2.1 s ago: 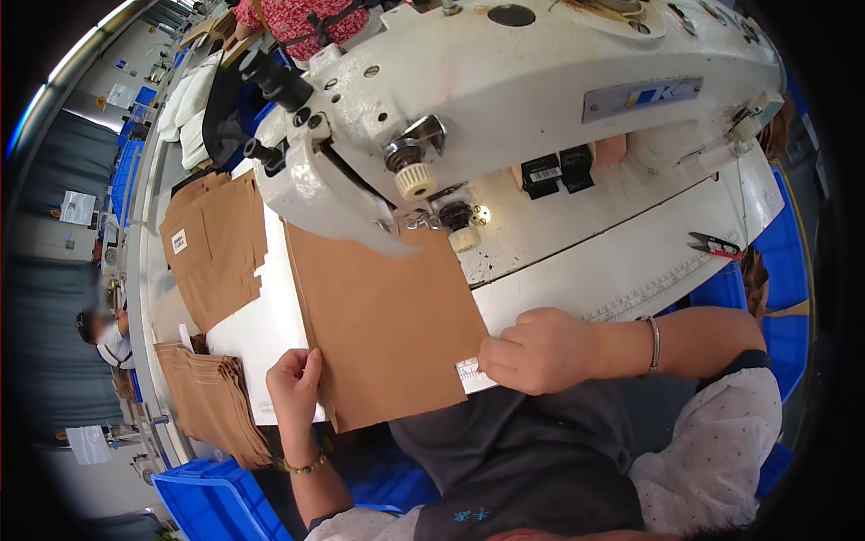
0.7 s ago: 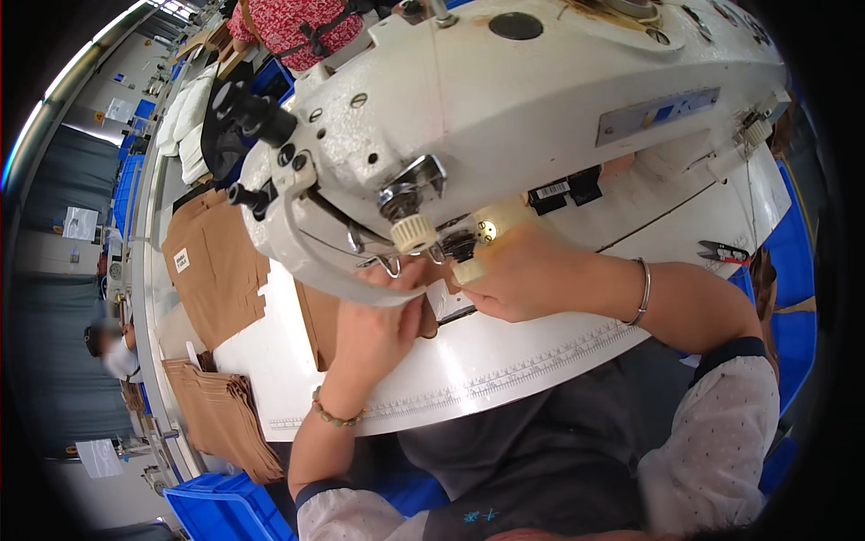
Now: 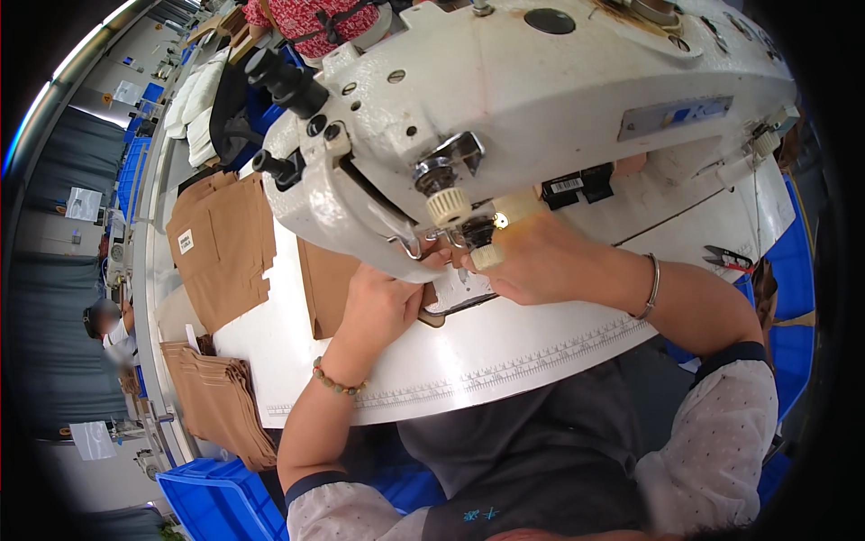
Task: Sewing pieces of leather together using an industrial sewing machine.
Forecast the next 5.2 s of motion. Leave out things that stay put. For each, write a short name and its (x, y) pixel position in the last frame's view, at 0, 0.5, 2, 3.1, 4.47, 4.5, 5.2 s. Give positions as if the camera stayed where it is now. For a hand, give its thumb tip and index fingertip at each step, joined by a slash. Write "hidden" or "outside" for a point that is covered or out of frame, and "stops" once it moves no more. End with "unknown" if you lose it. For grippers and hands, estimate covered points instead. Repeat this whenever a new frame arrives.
brown fabric pouch piece: (345, 277) (329, 271) (382, 335) (387, 325) (376, 328) (377, 326) (369, 305)
left hand: (415, 276)/(442, 255) (417, 262)/(412, 243) (432, 253)/(422, 247) (446, 235)/(434, 219) (475, 384)/(475, 380) (475, 385)/(476, 379) (469, 361)/(477, 347)
right hand: (493, 270)/(481, 262) (491, 260)/(487, 250) (492, 326)/(479, 316) (499, 317)/(507, 311) (521, 377)/(506, 371) (521, 377)/(506, 371) (519, 352)/(522, 348)

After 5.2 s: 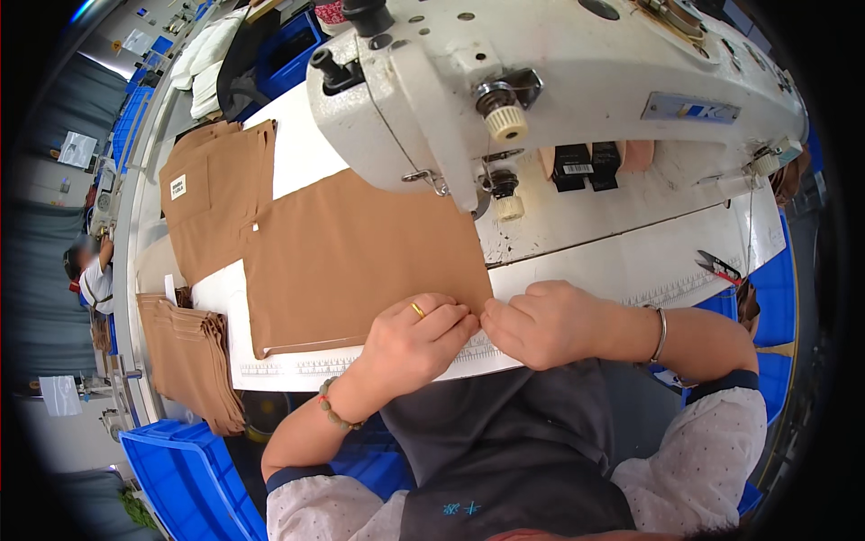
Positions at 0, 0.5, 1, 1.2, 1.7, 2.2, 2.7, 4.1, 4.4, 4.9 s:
brown fabric pouch piece: (365, 264) (350, 230) (332, 219) (332, 219) (330, 217) (327, 216) (326, 216) (300, 217) (340, 327) (417, 336)
left hand: (460, 333)/(470, 319) (449, 278)/(460, 269) (443, 246)/(452, 236) (446, 253)/(460, 236) (443, 260)/(455, 237) (444, 257)/(460, 235) (428, 245)/(452, 222) (377, 241)/(357, 241) (351, 293)/(336, 290) (335, 346)/(301, 336)
right hand: (511, 329)/(515, 325) (496, 278)/(492, 271) (487, 250)/(493, 245) (491, 245)/(492, 240) (504, 250)/(498, 246) (495, 249)/(494, 244) (503, 238)/(508, 230) (485, 257)/(484, 246) (390, 397)/(375, 259) (545, 346)/(505, 341)

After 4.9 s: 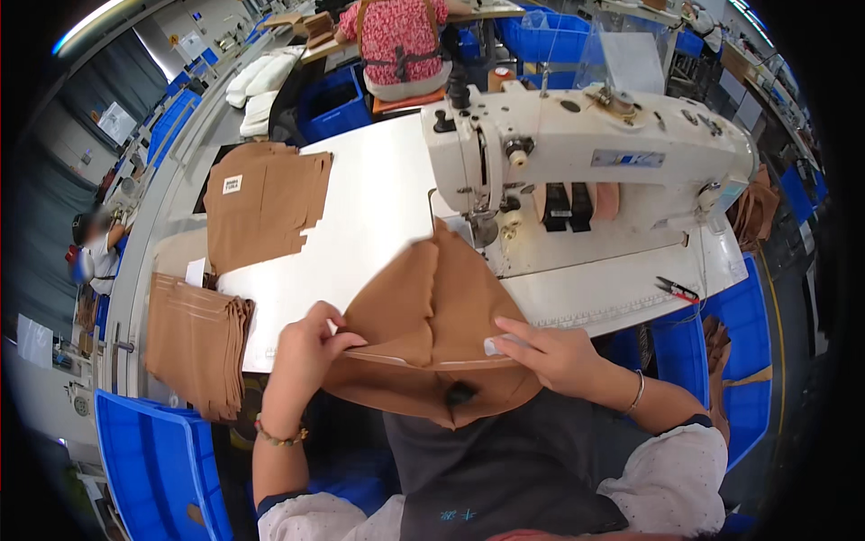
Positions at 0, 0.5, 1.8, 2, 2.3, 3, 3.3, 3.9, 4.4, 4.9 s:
brown fabric pouch piece: (432, 331) (441, 362) (340, 348) (366, 314) (395, 288) (401, 278) (400, 277) (394, 255) (386, 267) (377, 255)
left hand: (359, 338)/(332, 325) (417, 313)/(413, 310) (352, 289)/(352, 290) (422, 269)/(422, 264) (457, 255)/(456, 248) (450, 239)/(451, 223) (443, 234)/(445, 223) (456, 276)/(463, 259) (454, 286)/(470, 261) (453, 263)/(464, 245)
right hand: (532, 349)/(502, 338) (491, 369)/(500, 329) (422, 383)/(414, 358) (446, 349)/(452, 337) (479, 319)/(486, 314) (486, 301)/(489, 295) (482, 299)/(485, 293) (483, 289)/(485, 280) (489, 319)/(493, 301) (483, 293)/(482, 278)

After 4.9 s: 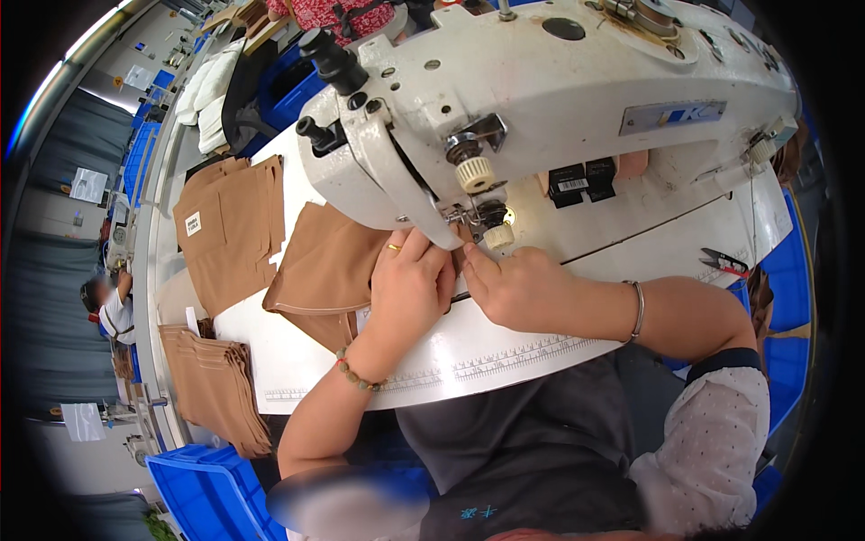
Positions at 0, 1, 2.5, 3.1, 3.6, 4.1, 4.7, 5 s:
brown fabric pouch piece: (349, 270) (334, 247) (340, 282) (379, 350) (393, 358) (369, 378) (388, 324) (394, 317)
left hand: (443, 257)/(452, 232) (439, 226)/(433, 227) (387, 292)/(379, 284) (318, 320)/(318, 324) (361, 337)/(358, 333) (319, 344)/(320, 340) (435, 251)/(429, 246) (442, 242)/(434, 231)
right hand: (488, 285)/(483, 267) (491, 275)/(473, 251) (487, 268)/(472, 247) (425, 341)/(442, 317) (459, 350)/(436, 299) (424, 430)/(401, 413) (478, 340)/(480, 332) (490, 328)/(492, 320)

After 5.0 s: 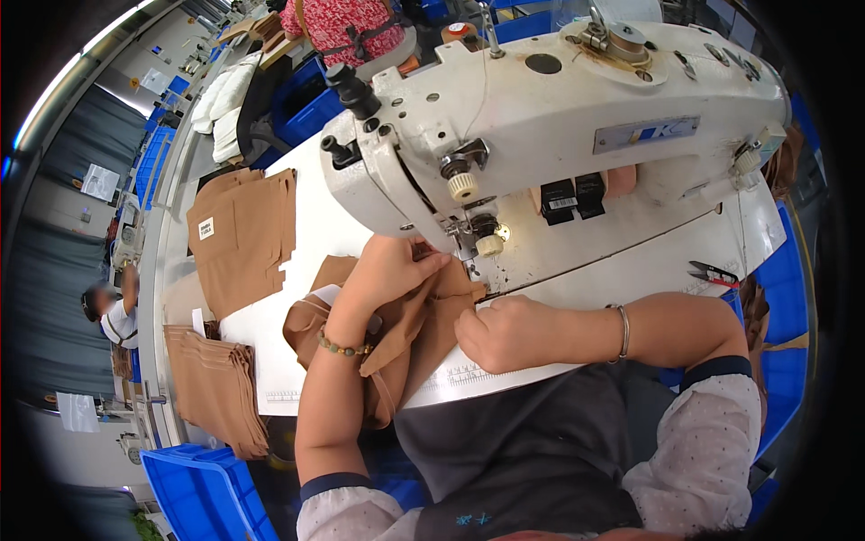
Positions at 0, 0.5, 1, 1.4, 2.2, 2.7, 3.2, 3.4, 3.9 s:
brown fabric pouch piece: (395, 325) (399, 314) (392, 309) (378, 305) (370, 287) (367, 277) (360, 295) (376, 326) (434, 400)
left hand: (443, 256)/(436, 246) (446, 243)/(440, 222) (436, 233)/(435, 215) (440, 292)/(442, 250) (424, 258)/(433, 239) (426, 241)/(421, 245) (419, 260)/(422, 238) (357, 311)/(346, 271) (406, 413)/(382, 402)
right hand: (485, 338)/(487, 330) (488, 327)/(493, 318) (486, 315)/(481, 302) (485, 321)/(486, 305) (481, 290)/(468, 265) (483, 290)/(472, 269) (478, 309)/(469, 297) (473, 345)/(478, 342) (454, 429)/(456, 426)

